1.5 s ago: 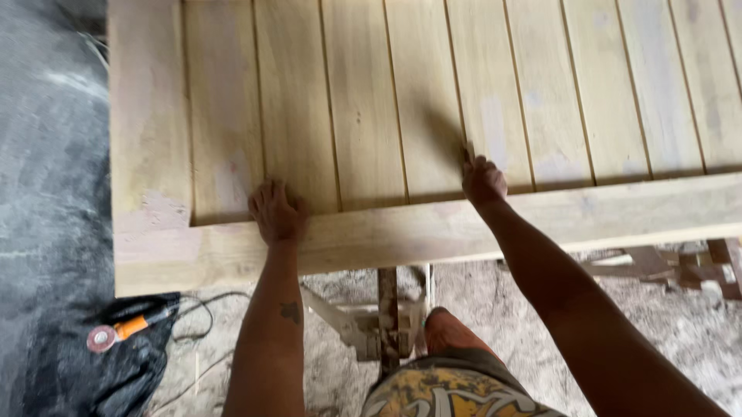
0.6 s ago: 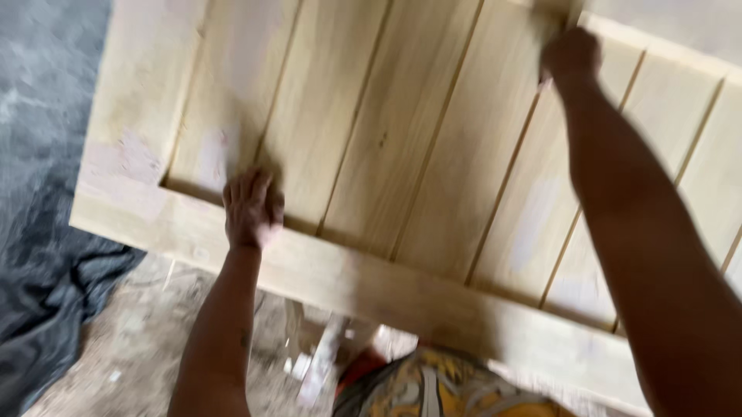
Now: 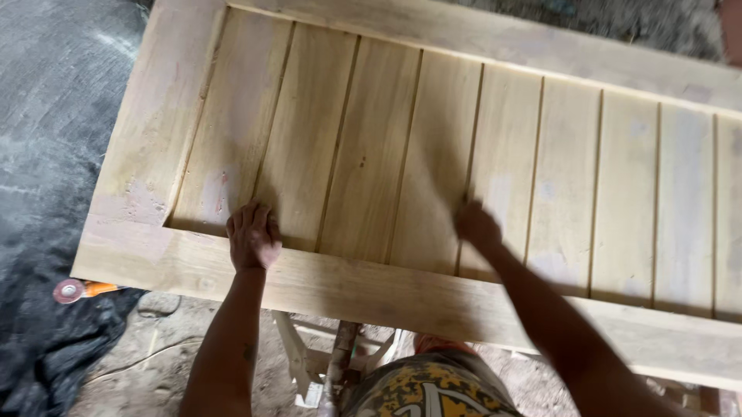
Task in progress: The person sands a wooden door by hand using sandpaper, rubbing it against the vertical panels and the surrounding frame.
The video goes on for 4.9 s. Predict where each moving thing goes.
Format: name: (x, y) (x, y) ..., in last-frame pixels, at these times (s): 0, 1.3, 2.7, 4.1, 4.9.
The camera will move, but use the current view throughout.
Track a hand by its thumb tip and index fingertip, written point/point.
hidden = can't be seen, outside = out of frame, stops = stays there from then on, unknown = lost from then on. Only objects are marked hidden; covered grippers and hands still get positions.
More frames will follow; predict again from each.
sandpaper wrapped on a thin wooden stick: (468, 202) (483, 97) (467, 239) (488, 104) (485, 90)
left hand: (272, 216)/(268, 205) (265, 230)/(263, 214) (273, 232)/(268, 214) stops
right hand: (462, 214)/(475, 207) (484, 98)/(493, 87) (456, 251)/(468, 245) (485, 114)/(492, 105) (477, 104)/(487, 95)

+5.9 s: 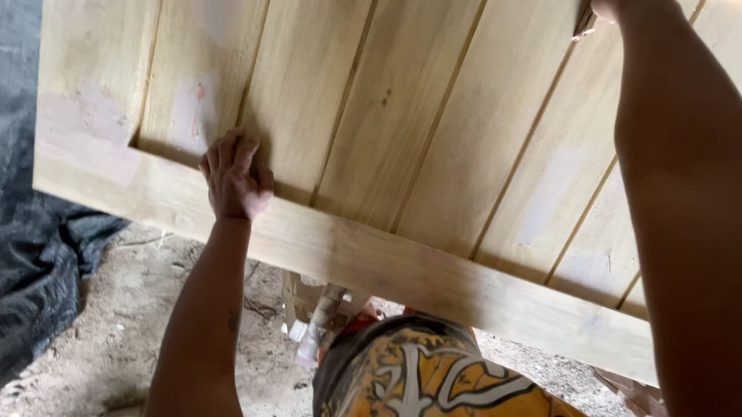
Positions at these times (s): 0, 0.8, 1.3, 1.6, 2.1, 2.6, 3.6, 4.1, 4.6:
sandpaper wrapped on a thin wooden stick: (586, 20) (583, 18) (490, 214) (561, 60) (497, 189) (485, 220) (502, 141) (534, 61) (521, 111)
left hand: (259, 163)/(257, 145) (257, 164)/(254, 144) (259, 167)/(255, 146) (257, 171)/(252, 147) (262, 166)/(258, 145) (502, 244)/(480, 210) (500, 161)/(490, 153) (527, 81)/(517, 79) (518, 129)/(510, 129)
right hand: outside/(596, 9) (577, 23)/(596, 12) (490, 201)/(511, 202) (531, 73)/(555, 75) (505, 189)/(521, 197) (665, 235)/(674, 242) (677, 216)/(706, 211) (672, 208)/(702, 205) (677, 205)/(714, 201)

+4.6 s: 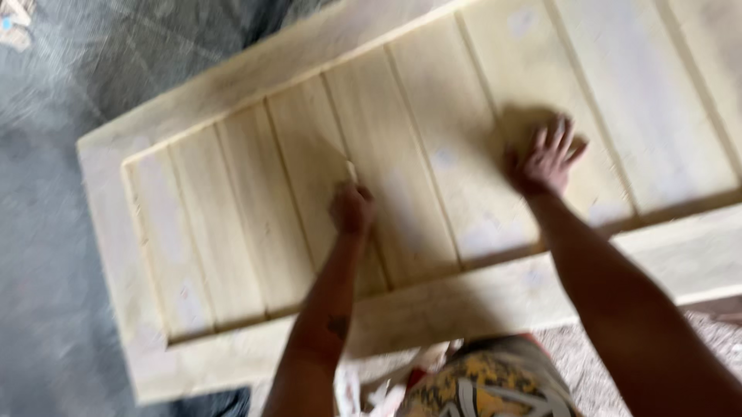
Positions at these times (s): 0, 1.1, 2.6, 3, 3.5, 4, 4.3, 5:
sandpaper wrapped on a thin wooden stick: (352, 177) (377, 251) (324, 73) (398, 220) (355, 164) (376, 214) (331, 92) (377, 234)
left hand: (360, 188)/(357, 191) (379, 247)/(367, 241) (334, 85)/(328, 86) (388, 225)/(379, 208) (361, 172)/(356, 170) (382, 221)/(372, 212) (335, 102)/(330, 109) (383, 240)/(372, 227)
right hand: (508, 147)/(542, 120) (516, 149)/(545, 122) (519, 141)/(552, 117) (520, 141)/(552, 114) (519, 146)/(550, 121) (521, 144)/(556, 114) (516, 144)/(555, 118) (515, 151)/(542, 120)

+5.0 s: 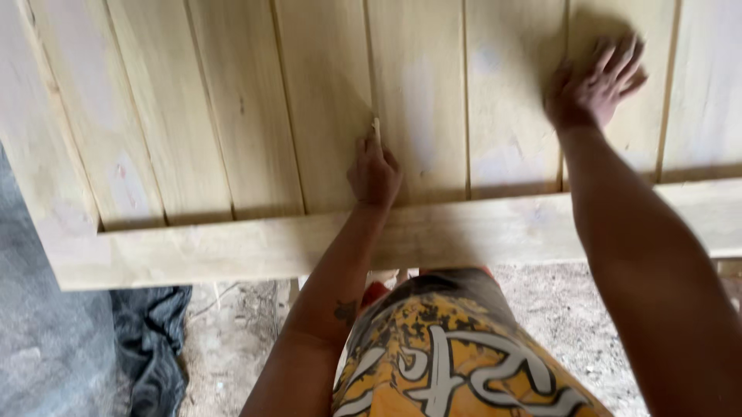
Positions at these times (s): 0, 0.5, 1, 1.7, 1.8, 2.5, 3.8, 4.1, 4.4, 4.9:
sandpaper wrapped on a thin wooden stick: (377, 133) outside (377, 110) (373, 114) (381, 149) (366, 11) (380, 117) outside outside (377, 51)
left hand: (382, 142)/(372, 123) outside (382, 117)/(367, 102) (376, 121)/(369, 117) (387, 153)/(375, 135) (369, 32)/(363, 43) (384, 122)/(377, 120) outside (367, 2)/(360, 8) (383, 61)/(374, 58)
right hand: (570, 67)/(614, 35) (565, 73)/(612, 55) (571, 66)/(621, 42) (559, 70)/(613, 42) (569, 62)/(617, 37) (565, 64)/(621, 38) (565, 74)/(624, 46) (567, 72)/(621, 46) (568, 59)/(620, 33) (574, 68)/(632, 41)

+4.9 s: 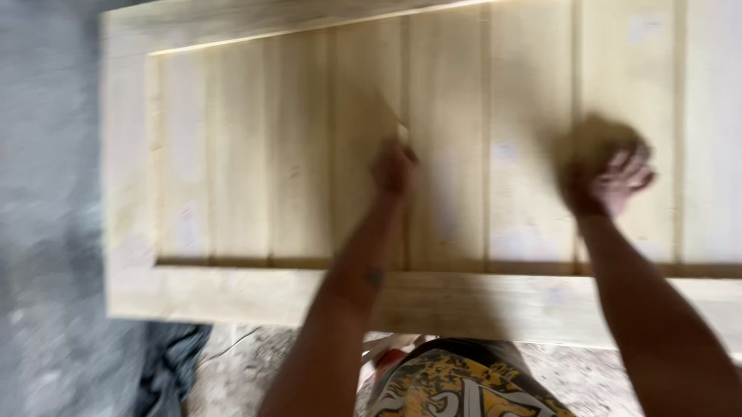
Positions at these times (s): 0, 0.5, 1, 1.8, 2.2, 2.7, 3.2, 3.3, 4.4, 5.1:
sandpaper wrapped on a thin wooden stick: (402, 138) (390, 81) (404, 137) (411, 212) (408, 26) (411, 213) (402, 25) (409, 43) (408, 144) (411, 189)
left hand: (406, 146)/(399, 143) (401, 89)/(393, 85) (407, 144)/(401, 135) (416, 214)/(406, 198) (414, 40)/(408, 44) (415, 216)/(408, 198) (407, 41)/(400, 43) (409, 62)/(405, 64) (412, 155)/(405, 144) (413, 78)/(406, 87)

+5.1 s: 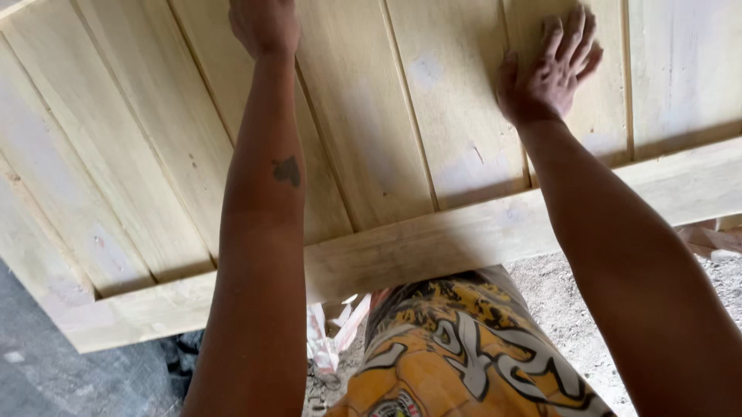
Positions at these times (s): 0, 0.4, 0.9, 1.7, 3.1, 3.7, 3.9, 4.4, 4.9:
sandpaper wrapped on a thin wooden stick: (324, 144) (335, 176) outside outside (324, 114) outside outside (312, 99) (285, 13)
left hand: outside/(278, 7) (344, 186)/(326, 164) outside (294, 16)/(284, 12) (330, 120)/(314, 110) outside outside (318, 106)/(302, 86) (296, 29)/(289, 25)
right hand: (513, 53)/(562, 11) (510, 44)/(557, 2) (507, 54)/(557, 16) (506, 50)/(560, 10) (508, 38)/outside (515, 46)/(568, 7) (516, 46)/(565, 5) (518, 42)/(563, 3) (511, 45)/(561, 11)

